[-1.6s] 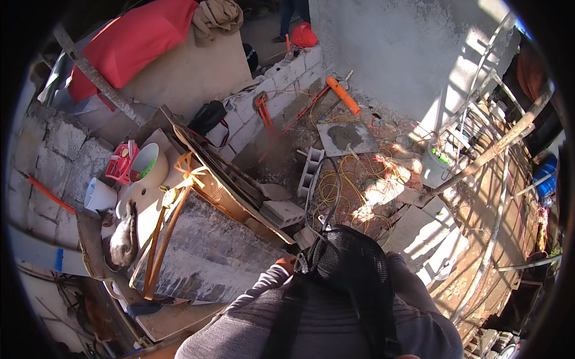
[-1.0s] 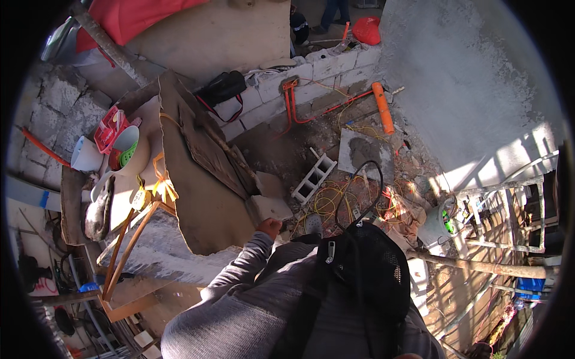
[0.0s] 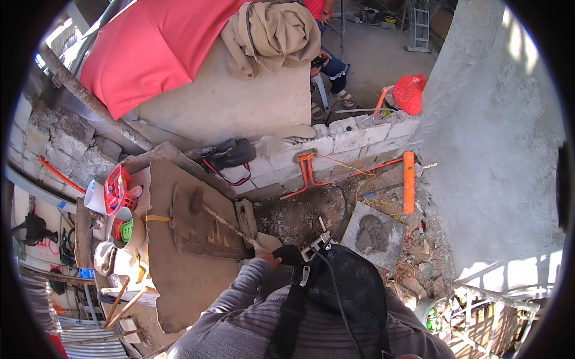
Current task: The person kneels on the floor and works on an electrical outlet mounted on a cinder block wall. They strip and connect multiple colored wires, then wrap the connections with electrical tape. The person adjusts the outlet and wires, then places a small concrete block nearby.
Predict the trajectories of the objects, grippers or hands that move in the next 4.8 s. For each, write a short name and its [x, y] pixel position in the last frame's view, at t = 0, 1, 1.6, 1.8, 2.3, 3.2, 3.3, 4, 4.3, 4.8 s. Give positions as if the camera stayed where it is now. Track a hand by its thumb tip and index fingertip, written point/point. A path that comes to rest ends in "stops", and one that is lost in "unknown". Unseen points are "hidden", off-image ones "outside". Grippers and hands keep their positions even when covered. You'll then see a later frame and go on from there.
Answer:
roll of cream masking tape: hidden [349, 220] [281, 104] [272, 126] [286, 183] [305, 188] [306, 188] [321, 177] stops
left hand: [281, 262]/[271, 261] [256, 217]/[248, 219] [261, 191]/[253, 194] [269, 194]/[262, 196] [304, 211]/[298, 212] [307, 187]/[303, 187] [305, 180]/[302, 181] [305, 175]/[301, 175] stops
right hand: [361, 287]/[369, 285] [339, 226]/[347, 225] [284, 111]/[280, 105] [273, 132]/[266, 140] [290, 189]/[286, 196] [298, 186]/[300, 191] [300, 187]/[303, 191] [312, 174]/[312, 174] stops

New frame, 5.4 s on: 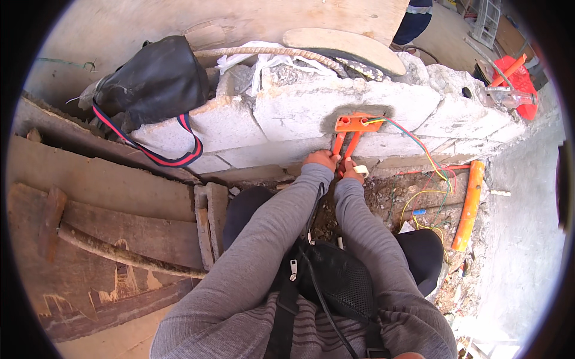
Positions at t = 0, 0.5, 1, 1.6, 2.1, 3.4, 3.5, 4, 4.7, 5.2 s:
roll of cream masking tape: [360, 171] [357, 171] [363, 173] [376, 178] [372, 170] [370, 177] [372, 177] [383, 180] [402, 170] [455, 76]
short piece of masking tape: hidden hidden hidden hidden hidden [349, 168] [350, 169] [363, 181] [366, 176] [361, 159]
left hand: [338, 156]/[329, 158] [335, 158]/[326, 159] [340, 165]/[328, 166] [357, 175]/[361, 159] [356, 174]/[355, 165] [336, 160]/[335, 160] [337, 161]/[336, 160] [360, 179]/[364, 151] [367, 173]/[367, 175] [360, 156]/[364, 155]
right hand: [348, 157]/[346, 158] [345, 158]/[344, 158] [319, 207]/[320, 198] [369, 213]/[365, 203] [352, 199]/[368, 186] [364, 177]/[362, 171] [366, 177]/[364, 173] [376, 178]/[376, 177] [384, 186]/[386, 185] [450, 89]/[451, 65]

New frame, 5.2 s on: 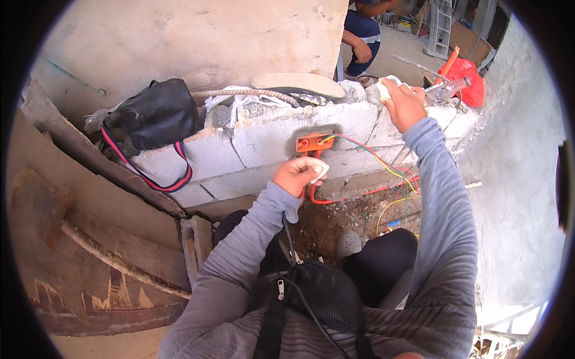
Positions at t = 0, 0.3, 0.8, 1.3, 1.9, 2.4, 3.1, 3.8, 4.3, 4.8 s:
roll of cream masking tape: [388, 88] [375, 89] [384, 94] stops
bundle of red, yellow and green wires: [376, 156] [376, 156] [355, 142] [343, 154] [311, 147] [330, 204] [324, 208] [325, 212] stops
short piece of masking tape: [320, 171] [316, 181] [319, 170] [307, 166] [315, 159] [335, 155] [331, 154] [330, 151] [331, 147] [327, 147]
left hand: [318, 168]/[322, 167] [317, 180]/[320, 177] [319, 174]/[321, 167] [308, 166]/[309, 160] [316, 159]/[318, 154] [333, 159]/[335, 152] [327, 158]/[330, 146] [329, 159]/[324, 143] [326, 161]/[322, 143] [323, 160]/[322, 137]
right hand: [385, 100]/[382, 80] [371, 98]/[362, 75] [359, 138]/[364, 136] [338, 158]/[340, 154] [295, 171]/[298, 170] [330, 184]/[326, 168] [332, 149]/[332, 150] [332, 145]/[331, 146] [334, 144]/[341, 137] [329, 141]/[338, 138]

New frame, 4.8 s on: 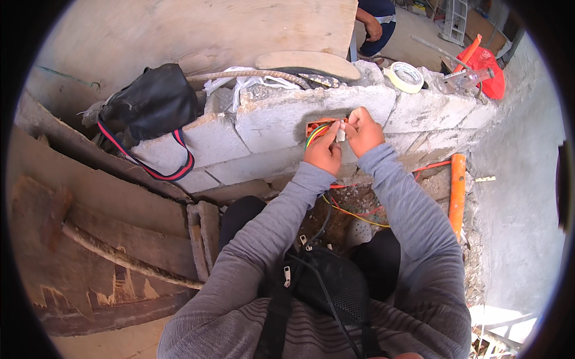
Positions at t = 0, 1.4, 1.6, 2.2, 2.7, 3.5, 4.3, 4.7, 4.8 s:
bundle of red, yellow and green wires: [334, 203] [332, 200] [329, 201] [324, 188] [325, 188] [356, 196] [350, 202] stops
left hand: [337, 145]/[336, 121] [338, 144]/[338, 121] [338, 143]/[339, 122] [332, 139]/[340, 123] [334, 141]/[334, 126] [348, 139]/[343, 123] [339, 143]/[342, 123] stops
right hand: [344, 125]/[353, 122] [345, 133]/[350, 139] [345, 137]/[340, 136] [345, 134]/[335, 126] [346, 136]/[337, 127] [365, 127]/[357, 121] [348, 147]/[345, 121] stops

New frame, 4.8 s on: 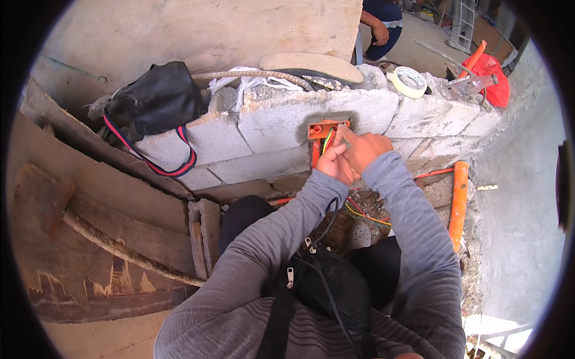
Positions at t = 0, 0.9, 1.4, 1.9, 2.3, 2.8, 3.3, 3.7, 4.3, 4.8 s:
roll of cream masking tape: [408, 82] [408, 82] [408, 82] [408, 82] [408, 81] [387, 90] [389, 109] [394, 129] [374, 152] [388, 134]
bundle of red, yellow and green wires: [350, 203] [350, 203] [348, 205] [341, 175] [377, 150] stops
short piece of masking tape: hidden hidden hidden hidden hidden hidden [359, 101] [362, 113] [359, 156] [341, 152]
left hand: [343, 146]/[348, 126] [353, 158]/[343, 135] [361, 167]/[341, 133] [371, 175]/[377, 167] [372, 181]/[383, 185] [365, 101]/[353, 70] [352, 99]/[349, 96] [346, 111]/[345, 109] [353, 158]/[355, 129] [344, 144]/[348, 146]
right hand: [349, 151]/[346, 126] [368, 157]/[366, 138] [370, 154]/[366, 142] [386, 119]/[388, 102] [403, 99]/[409, 82] [397, 122]/[400, 106] [381, 128]/[386, 104] [384, 123]/[380, 109] [369, 153]/[374, 159] [365, 152]/[367, 150]

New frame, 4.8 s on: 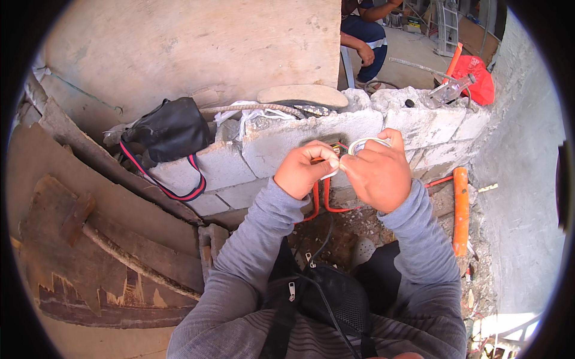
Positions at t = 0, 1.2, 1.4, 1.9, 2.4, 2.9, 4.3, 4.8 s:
roll of cream masking tape: [367, 147] [387, 98] stops
short piece of masking tape: [331, 169] [317, 170] [315, 169] [318, 160] [320, 165] [320, 162] [311, 160] hidden
left hand: [334, 162]/[338, 163] [319, 175]/[317, 167] [317, 176]/[314, 164] [311, 175]/[300, 159] [310, 175]/[309, 154] [310, 176]/[310, 167] [305, 178]/[305, 154] [306, 170]/[304, 154]
right hand: [350, 166]/[351, 164] [319, 175]/[321, 168] [319, 170]/[317, 169] [320, 156]/[320, 157] [321, 161]/[319, 163] [322, 161]/[319, 160] [310, 159]/[309, 158] [310, 159]/[310, 157]

